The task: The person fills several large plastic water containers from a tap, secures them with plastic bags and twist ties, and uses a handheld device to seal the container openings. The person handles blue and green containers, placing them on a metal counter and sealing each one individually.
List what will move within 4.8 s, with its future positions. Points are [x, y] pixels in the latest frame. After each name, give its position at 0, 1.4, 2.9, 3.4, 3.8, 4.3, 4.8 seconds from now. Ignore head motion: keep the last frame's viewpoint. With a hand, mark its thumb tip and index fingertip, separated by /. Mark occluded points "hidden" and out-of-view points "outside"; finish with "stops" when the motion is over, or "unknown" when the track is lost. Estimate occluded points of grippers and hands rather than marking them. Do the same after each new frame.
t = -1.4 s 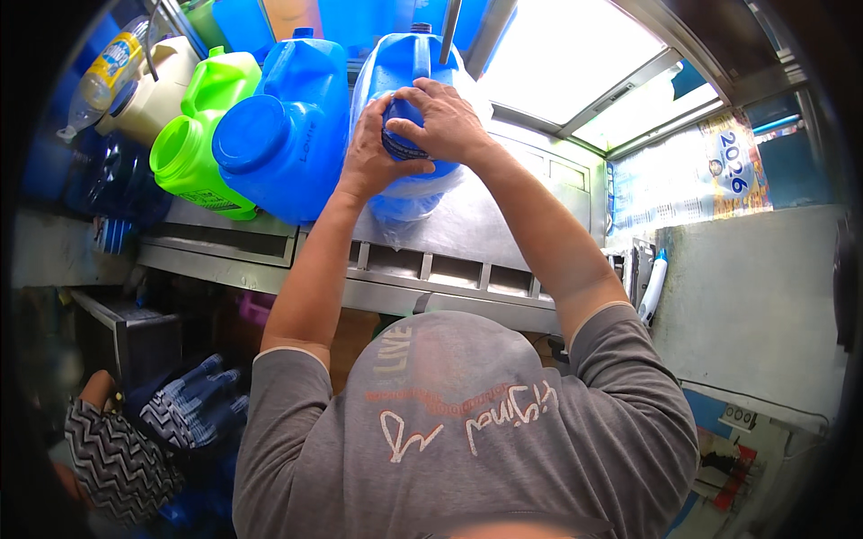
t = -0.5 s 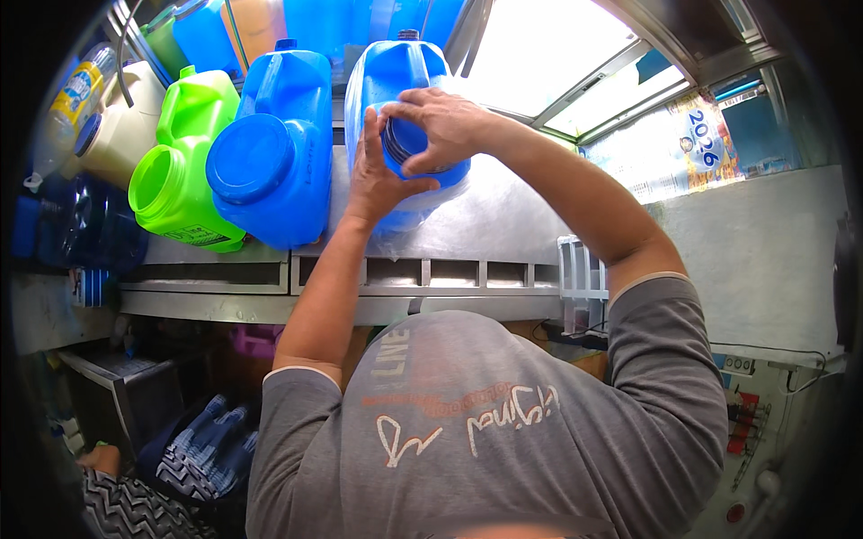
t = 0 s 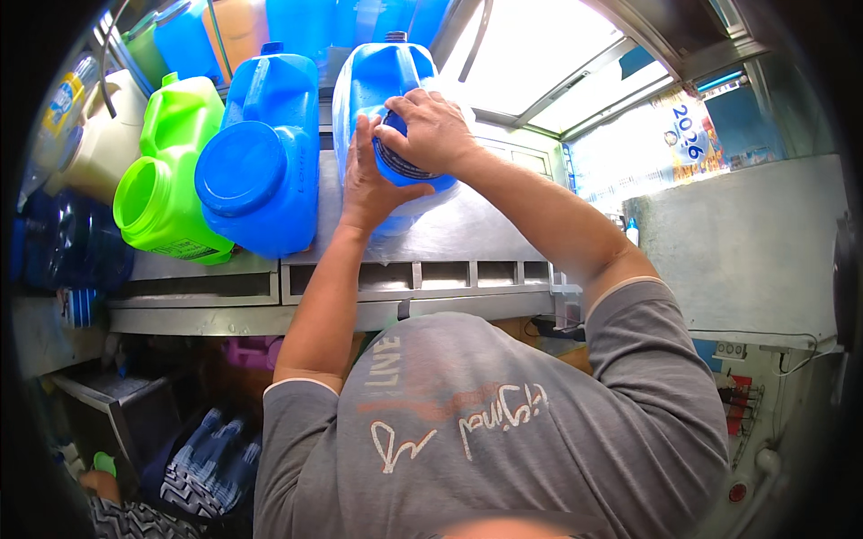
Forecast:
blue water container with dark-sealed caps: [391, 115] [438, 137] [493, 190] [478, 184] [523, 214] stops
blue cap with dark seal: [405, 148] [413, 136] [423, 213] [410, 165] [417, 172] stops
clear plastic bag: [394, 229] [394, 229] [472, 243] [453, 237] [461, 157] [453, 155] [448, 172]
left hand: [429, 193]/[362, 116] [426, 169]/[383, 105] [458, 258]/[381, 214] [394, 191]/[351, 154] [339, 159]/[333, 174] [295, 191]/[315, 177] [345, 173]/[358, 166]
right hand: [378, 146]/[386, 107] [420, 122]/[421, 94] [518, 123]/[493, 129] [546, 165]/[539, 162] [576, 144]/[576, 141] [572, 131]/[561, 124] [534, 158]/[523, 151]

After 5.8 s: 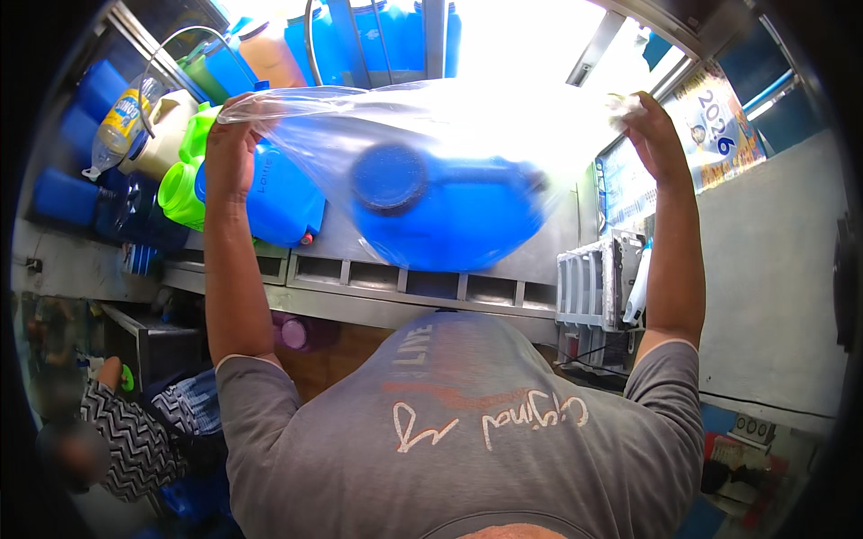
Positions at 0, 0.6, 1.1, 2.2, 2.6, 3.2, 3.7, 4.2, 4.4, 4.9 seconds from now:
clear plastic bag: [438, 155] [459, 144] [447, 174] [451, 188] [449, 184] [449, 156] [447, 161] [455, 180] [455, 180] [448, 164]
left hand: [251, 108]/[256, 95] [231, 92]/[248, 91] [295, 139]/[305, 143] [340, 181]/[336, 192] [333, 166]/[325, 188] [330, 146]/[357, 119] [340, 161]/[353, 121] [371, 175]/[363, 183] [364, 176]/[355, 189] [331, 137]/[377, 139]
right hand: [628, 111]/[627, 98] [653, 105]/[652, 101] [584, 128]/[582, 133] [596, 199]/[581, 190] [598, 198]/[587, 191] [558, 161]/[548, 136] [556, 148]/[558, 144] [554, 179]/[562, 191] [555, 173]/[564, 170] [558, 152]/[533, 156]

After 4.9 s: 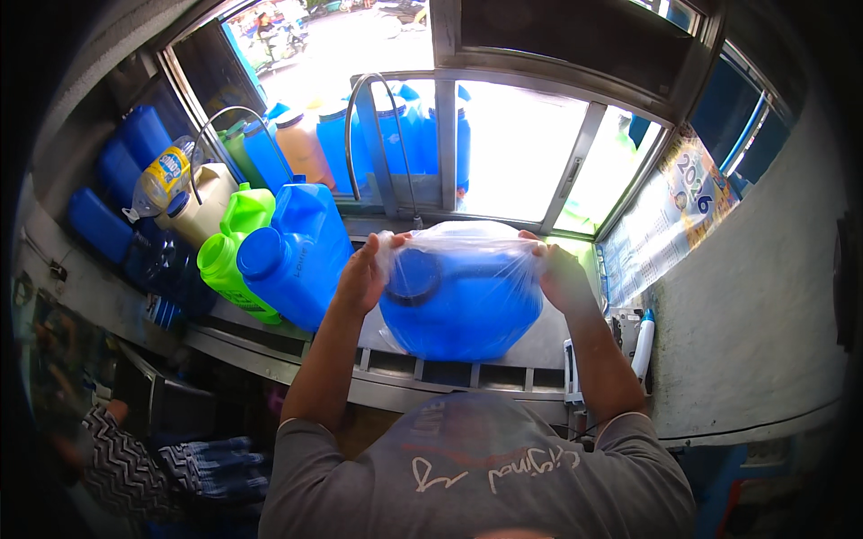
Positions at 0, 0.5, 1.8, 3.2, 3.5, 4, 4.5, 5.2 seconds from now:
clear plastic bag: [461, 263] [463, 266] [458, 275] [448, 286] [448, 283] [454, 279] [457, 274] [448, 275]
left hand: [366, 236]/[403, 241] [383, 262]/[382, 254] [474, 259]/[463, 220] [455, 257]/[450, 266] [452, 257]/[455, 258] [444, 247]/[422, 245] [477, 217]/[460, 238] [483, 241]/[468, 253]
right hand: [551, 246]/[531, 251] [547, 257]/[551, 251] [465, 271]/[464, 266] [463, 292]/[479, 266] [442, 274]/[456, 265] [492, 282]/[500, 281] [491, 287]/[502, 291] [457, 280]/[465, 279]

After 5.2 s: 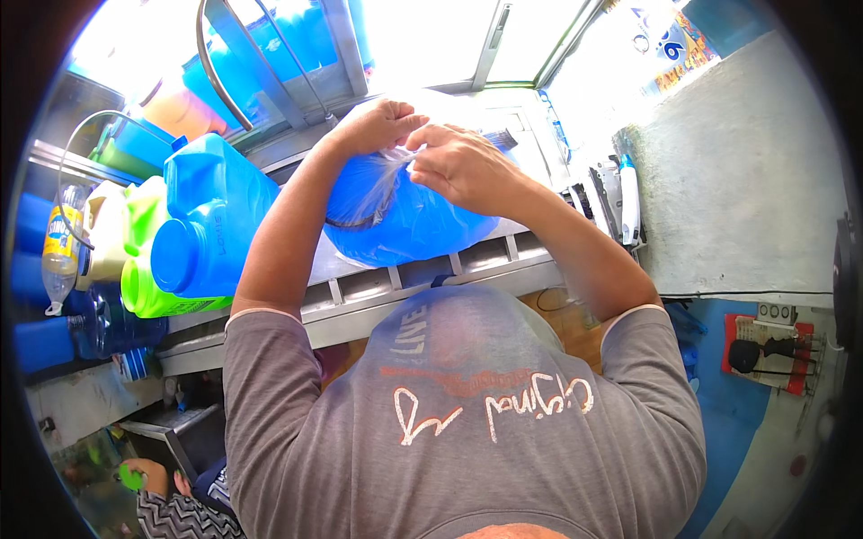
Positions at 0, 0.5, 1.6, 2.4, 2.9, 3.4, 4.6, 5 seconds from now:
blue water container with dark-sealed caps: [411, 209] [411, 209] [411, 209] [412, 195] [417, 190] [532, 116] [561, 112] [560, 106]
clear plastic bag: [398, 172] [403, 167] [410, 177] [398, 172] [401, 171] [534, 92] [563, 96] [563, 94]
metal-framed sliding window: [519, 40] [519, 40] [519, 40] [519, 40] [519, 40] [519, 40] [519, 40] [512, 17]
left hand: [426, 117]/[410, 136] [382, 130]/[393, 125] [409, 157]/[409, 150] [282, 173]/[280, 149] [348, 231]/[356, 212] [384, 210]/[364, 194] [356, 262]/[343, 250] [331, 289]/[317, 284]
right hand: [416, 178]/[424, 172] [417, 157]/[417, 136] [425, 143]/[426, 123] [434, 177]/[433, 145] [446, 155]/[432, 129] [562, 81]/[572, 69] [595, 71]/[610, 66] [539, 9]/outside

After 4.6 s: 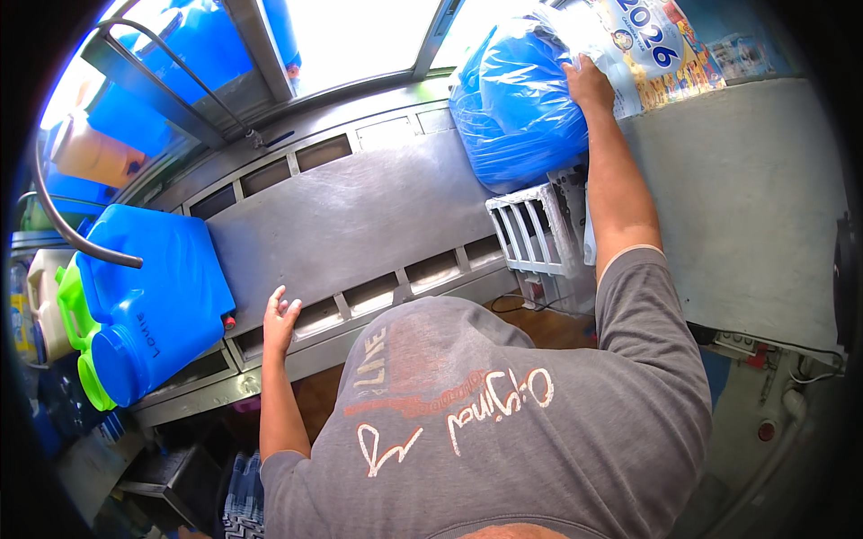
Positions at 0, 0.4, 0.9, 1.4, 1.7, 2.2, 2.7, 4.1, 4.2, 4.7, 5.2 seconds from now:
blue water container with handwritten name: [155, 296] [155, 296] [155, 296] [152, 292] [160, 287] [165, 273] [221, 278] [214, 231] [214, 230] [233, 214] [237, 233]
round blue lid: [115, 365] [115, 365] [115, 365] [125, 361] [135, 342] [167, 366] [198, 373] [336, 221] stops
metal-framed sliding window: [465, 30] [473, 12] [487, 4] [506, 6] outside outside outside outside outside outside hidden
left hand: [298, 303]/[283, 287] [279, 330]/[264, 322] [147, 420]/[123, 426] [158, 374]/[122, 378] [176, 355]/[123, 348] [223, 334]/[137, 351] [281, 369]/[176, 367] [268, 338]/[174, 301] [271, 330]/[174, 299] [255, 302]/[177, 275] [246, 276]/[177, 259]
right hand: [564, 64]/[581, 57] outside outside outside outside [200, 374]/[143, 301] [230, 359]/[188, 315] [244, 117]/[249, 130] [251, 113]/[256, 123] [279, 224]/[284, 197] [382, 310]/[386, 303]

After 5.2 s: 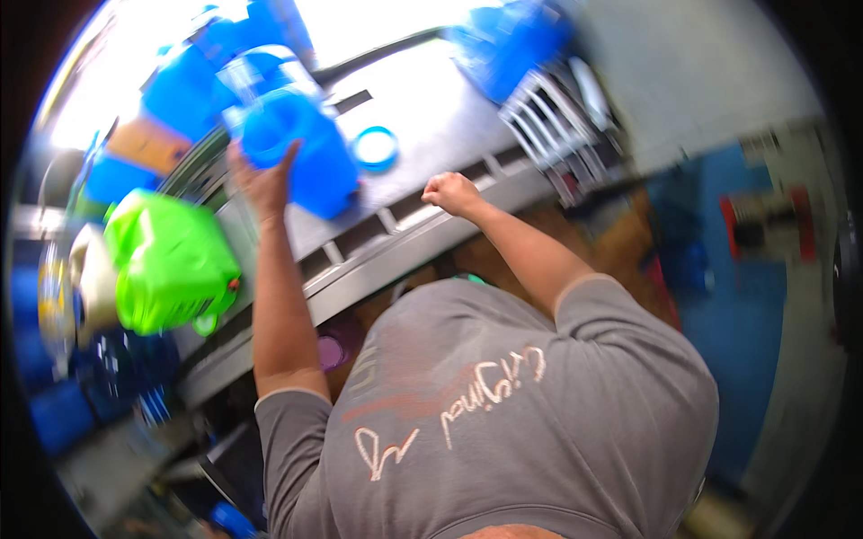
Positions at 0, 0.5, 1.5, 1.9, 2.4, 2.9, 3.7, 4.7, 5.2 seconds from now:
small white plastic drawer: hidden [570, 183] [566, 183] [571, 177] [587, 173] [580, 177] [565, 180] stops
purple plastic seal: hidden hidden hidden hidden [601, 167] [592, 168] [517, 177] [494, 183] [484, 184]
left hand: [300, 141]/[241, 134] [260, 170]/[221, 164] [558, 188]/[540, 165] [563, 171]/[555, 170] [587, 172]/[577, 161] [541, 145]/[538, 130] [517, 187]/[513, 185] [497, 190]/[494, 193] [490, 193]/[488, 196]
right hand: [424, 198]/[428, 195] [591, 186]/[592, 189] [579, 177]/[583, 168] [591, 168]/[589, 164] [603, 173]/[601, 175] [594, 171]/[587, 169] [529, 182]/[528, 168] [564, 169]/[560, 162] [565, 167]/[565, 164]

